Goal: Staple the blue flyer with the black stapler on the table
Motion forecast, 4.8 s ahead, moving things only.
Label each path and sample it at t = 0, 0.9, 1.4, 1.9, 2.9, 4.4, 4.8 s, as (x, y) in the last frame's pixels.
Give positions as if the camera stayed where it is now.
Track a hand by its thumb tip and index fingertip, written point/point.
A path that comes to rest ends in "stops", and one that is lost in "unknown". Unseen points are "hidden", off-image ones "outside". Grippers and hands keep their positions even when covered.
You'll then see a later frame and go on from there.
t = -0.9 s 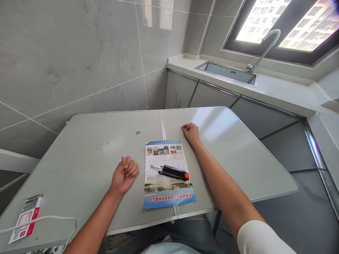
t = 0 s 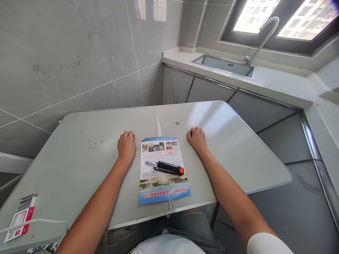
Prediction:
black stapler: (169, 168) (168, 169) (168, 156) (168, 156) (168, 156) (186, 136) (192, 139)
blue flyer: (163, 168) (163, 167) (164, 156) stops
left hand: (133, 138)/(135, 137) (145, 141)/(147, 143) (149, 146)/(153, 143) (156, 158)/(160, 156) (155, 159)/(158, 158) (159, 157)/(163, 152) (161, 163)/(166, 158)
right hand: (191, 132)/(190, 136) (170, 177)/(159, 158) (169, 161)/(162, 152) (168, 159)/(161, 152) (168, 159)/(161, 152) (184, 138)/(182, 130) (190, 140)/(186, 136)

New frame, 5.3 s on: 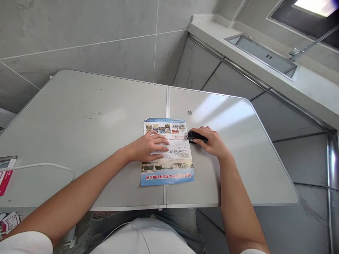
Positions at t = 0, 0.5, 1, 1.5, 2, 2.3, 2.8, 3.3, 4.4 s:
black stapler: (199, 137) (198, 140) (192, 139) (189, 140) (196, 138) (203, 126) (163, 156) (197, 158) (199, 158)
blue flyer: (167, 150) (167, 152) (166, 153) (167, 153) (166, 152) (166, 153) (163, 155) (195, 156) (198, 156)
left hand: (163, 156)/(168, 153) (162, 158)/(168, 156) (162, 158)/(169, 157) (162, 159)/(169, 157) (161, 159)/(168, 156) (161, 158)/(167, 155) (142, 121)/(142, 134) (150, 133)/(135, 136) (144, 121)/(136, 137)
right hand: (194, 139)/(190, 133) (193, 143)/(189, 138) (189, 140)/(182, 136) (189, 141)/(182, 139) (193, 142)/(190, 136) (202, 131)/(206, 132) (166, 159)/(168, 158) (197, 162)/(197, 158) (225, 128)/(224, 131)

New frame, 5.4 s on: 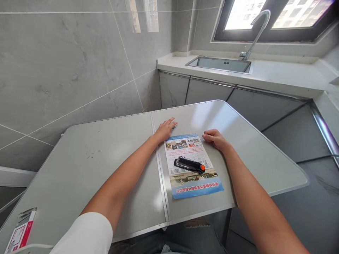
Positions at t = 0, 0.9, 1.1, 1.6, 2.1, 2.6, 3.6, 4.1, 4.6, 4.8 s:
black stapler: (190, 165) (190, 165) (190, 165) (190, 165) (193, 162) (188, 159) (146, 190) (125, 192) stops
blue flyer: (190, 164) (190, 164) (190, 164) (191, 163) (189, 162) (180, 160) (140, 179) (126, 180) stops
small strip of staples: (174, 127) (138, 129) (129, 130) stops
left hand: (170, 129)/(178, 125) (129, 131)/(132, 129) (130, 131)/(134, 127) (170, 143)/(168, 142) (173, 144)/(174, 144) (160, 144)/(162, 146) (121, 153)/(122, 157) (118, 154)/(123, 147) (120, 152)/(125, 150) (118, 153)/(123, 151)
right hand: (203, 135)/(212, 139) (202, 135)/(210, 140) (201, 136)/(211, 141) (205, 142)/(206, 147) (200, 166)/(196, 156) (195, 163)/(190, 155) (153, 199)/(147, 186) (131, 201)/(132, 190) (144, 163)/(148, 167) (146, 171)/(147, 171)

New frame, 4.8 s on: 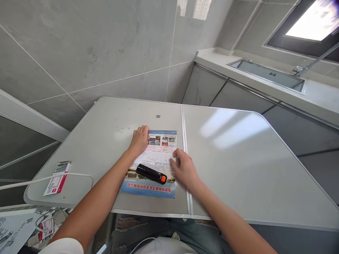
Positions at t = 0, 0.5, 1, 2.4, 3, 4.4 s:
black stapler: (151, 174) (155, 171) (173, 177) (185, 157) (187, 156) (193, 151)
blue flyer: (152, 162) (154, 159) (172, 163) (191, 164) (190, 162) (188, 163)
left hand: (145, 134)/(150, 134) (146, 131)/(149, 132) (160, 132)/(162, 133) (177, 145)/(180, 147) (175, 143)/(181, 145) (171, 131)/(177, 133)
right hand: (174, 160)/(174, 160) (179, 179)/(171, 177) (198, 183)/(189, 179) (186, 160)/(183, 153) (194, 162)/(192, 152) (195, 155)/(193, 148)

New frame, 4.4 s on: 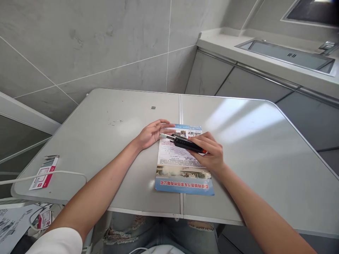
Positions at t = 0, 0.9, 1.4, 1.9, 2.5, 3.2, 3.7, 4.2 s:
black stapler: (188, 145) (187, 141) (189, 156) (187, 162) stops
left hand: (163, 123)/(170, 125) (165, 127)/(173, 131) (164, 128)/(169, 124) (174, 139)/(176, 140) (173, 136)/(172, 139) (154, 112)/(155, 107) (151, 120)/(156, 119) (159, 140)/(164, 139)
right hand: (190, 149)/(186, 142) (193, 147)/(182, 146) (189, 162)/(191, 154) (192, 165)/(181, 151) (200, 137)/(194, 129) (209, 129)/(207, 131) (205, 132)/(202, 128) (210, 129)/(204, 128)

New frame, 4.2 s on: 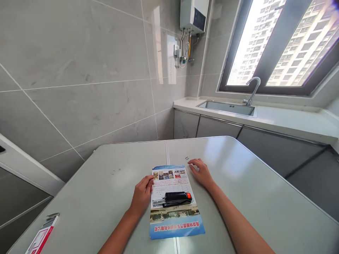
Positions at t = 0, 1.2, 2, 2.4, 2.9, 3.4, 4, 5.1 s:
black stapler: (177, 199) (173, 192) (176, 191) (171, 203) (196, 164) (195, 170) (193, 177) (189, 178)
left hand: (152, 181)/(156, 179) (162, 197)/(166, 195) (155, 197)/(160, 196) (163, 200)/(162, 193) (168, 201)/(170, 185) (167, 199)/(170, 185) (167, 200)/(170, 187) (167, 205)/(171, 194)
right hand: (190, 166)/(187, 166) (175, 195)/(168, 186) (175, 192)/(170, 183) (170, 209)/(163, 197) (198, 167)/(194, 158) (197, 173)/(191, 165) (192, 182)/(187, 176) (188, 181)/(180, 174)

